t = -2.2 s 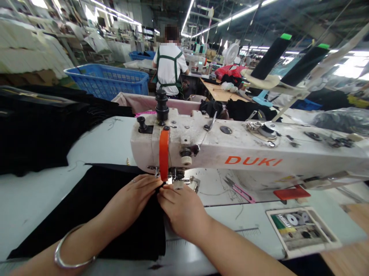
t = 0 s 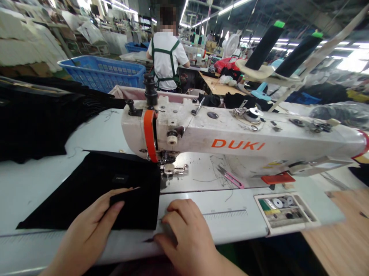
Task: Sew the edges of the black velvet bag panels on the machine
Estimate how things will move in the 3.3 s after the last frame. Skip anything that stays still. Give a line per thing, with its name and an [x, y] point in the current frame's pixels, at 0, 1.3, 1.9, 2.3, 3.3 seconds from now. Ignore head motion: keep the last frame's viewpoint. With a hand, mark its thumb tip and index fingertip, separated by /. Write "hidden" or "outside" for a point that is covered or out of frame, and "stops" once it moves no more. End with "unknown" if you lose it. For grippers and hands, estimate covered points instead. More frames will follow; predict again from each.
right hand: [160, 231]/[163, 227] [154, 230]/[152, 236] [160, 228]/[154, 235] [159, 234]/[153, 234] [158, 229]/[155, 224]

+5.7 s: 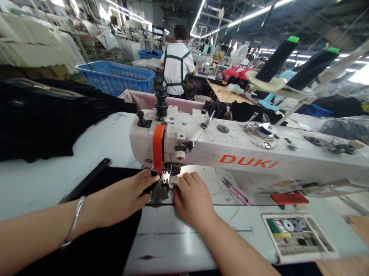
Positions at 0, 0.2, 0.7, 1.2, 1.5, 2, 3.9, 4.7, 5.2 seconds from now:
black velvet bag panel: [101, 226] [108, 226] [122, 234] [125, 223] [105, 226] [103, 229] [122, 192] [127, 161] [127, 149]
left hand: [152, 193]/[167, 178] [149, 199]/[167, 183] [146, 190]/[163, 191] [155, 203]/[163, 185] [143, 215]/[160, 190] outside/[140, 270] [130, 238]/[152, 243] [149, 184]/[159, 190] unknown
right hand: [178, 188]/[175, 189] [177, 187]/[172, 189] [156, 211]/[155, 198] [159, 212]/[160, 210] [145, 251]/[148, 228] outside [154, 242]/[150, 243] [165, 202]/[160, 192] [168, 193]/[163, 186]

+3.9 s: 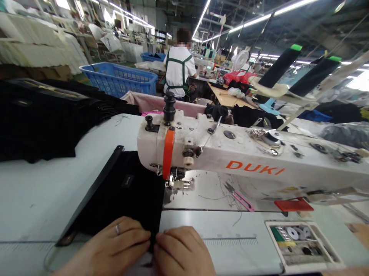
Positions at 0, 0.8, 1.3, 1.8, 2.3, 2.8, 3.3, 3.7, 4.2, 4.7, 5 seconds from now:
black velvet bag panel: [124, 195] [129, 164] [130, 151] [129, 150] [119, 181] [103, 228] [101, 220] [103, 218] [115, 187] [118, 163] [119, 168]
left hand: [131, 244]/[154, 249] [152, 188]/[161, 193] unknown
right hand: [156, 248]/[152, 249] [167, 206]/[162, 196] [169, 197]/[165, 190] [178, 190]/[174, 192] [180, 193]/[178, 190] [174, 200]/[165, 196] [154, 253]/[164, 253] [161, 237]/[163, 236] [161, 209]/[159, 204] [176, 189]/[172, 190] [170, 193]/[172, 197]

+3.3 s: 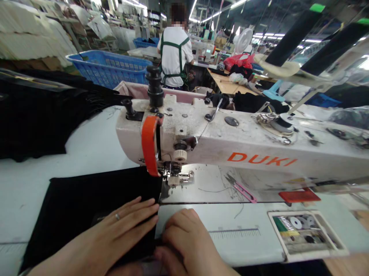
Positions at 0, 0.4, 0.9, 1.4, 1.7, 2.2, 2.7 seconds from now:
black velvet bag panel: [95, 219] [97, 215] [109, 183] [110, 159] [111, 164] [111, 163] [113, 159]
left hand: [137, 250]/[157, 215] [139, 251]/[155, 226] [148, 208]/[161, 196] [148, 187]/[157, 184] [153, 190]/[157, 187] [157, 184]/[160, 185] [157, 175]/[160, 176]
right hand: [152, 248]/[163, 247] [159, 231]/[162, 230] [159, 204]/[157, 198] [173, 183]/[170, 184] [168, 187]/[171, 191] [168, 188]/[161, 187] [170, 185]/[163, 184]

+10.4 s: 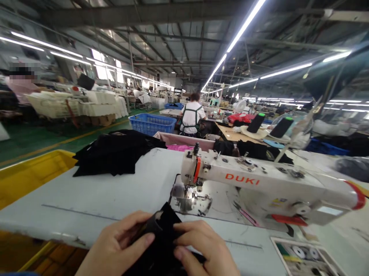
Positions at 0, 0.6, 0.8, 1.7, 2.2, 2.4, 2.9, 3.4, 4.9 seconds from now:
black velvet bag panel: [159, 245] [157, 251] [162, 246] [165, 246] [165, 246] [163, 246] [139, 234] [149, 209] [153, 199]
left hand: [154, 233]/[159, 223] [153, 237]/[155, 238] unknown
right hand: [177, 254]/[169, 248] outside outside [185, 238]/[188, 241] [184, 238]/[180, 233] [180, 237]/[181, 234] [167, 231]/[164, 227] [185, 213]/[181, 213] [209, 216]/[197, 207]

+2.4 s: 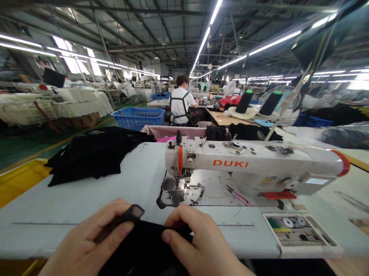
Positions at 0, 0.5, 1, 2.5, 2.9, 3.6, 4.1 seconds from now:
black velvet bag panel: [144, 250] [129, 234] [138, 207] [141, 197] [143, 196] [142, 196] [145, 194]
right hand: [165, 236]/[164, 232] [159, 226]/[157, 222] [178, 204]/[174, 205] [202, 204]/[188, 197] [180, 209]/[186, 208] [177, 230]/[178, 238] [176, 228]/[177, 237]

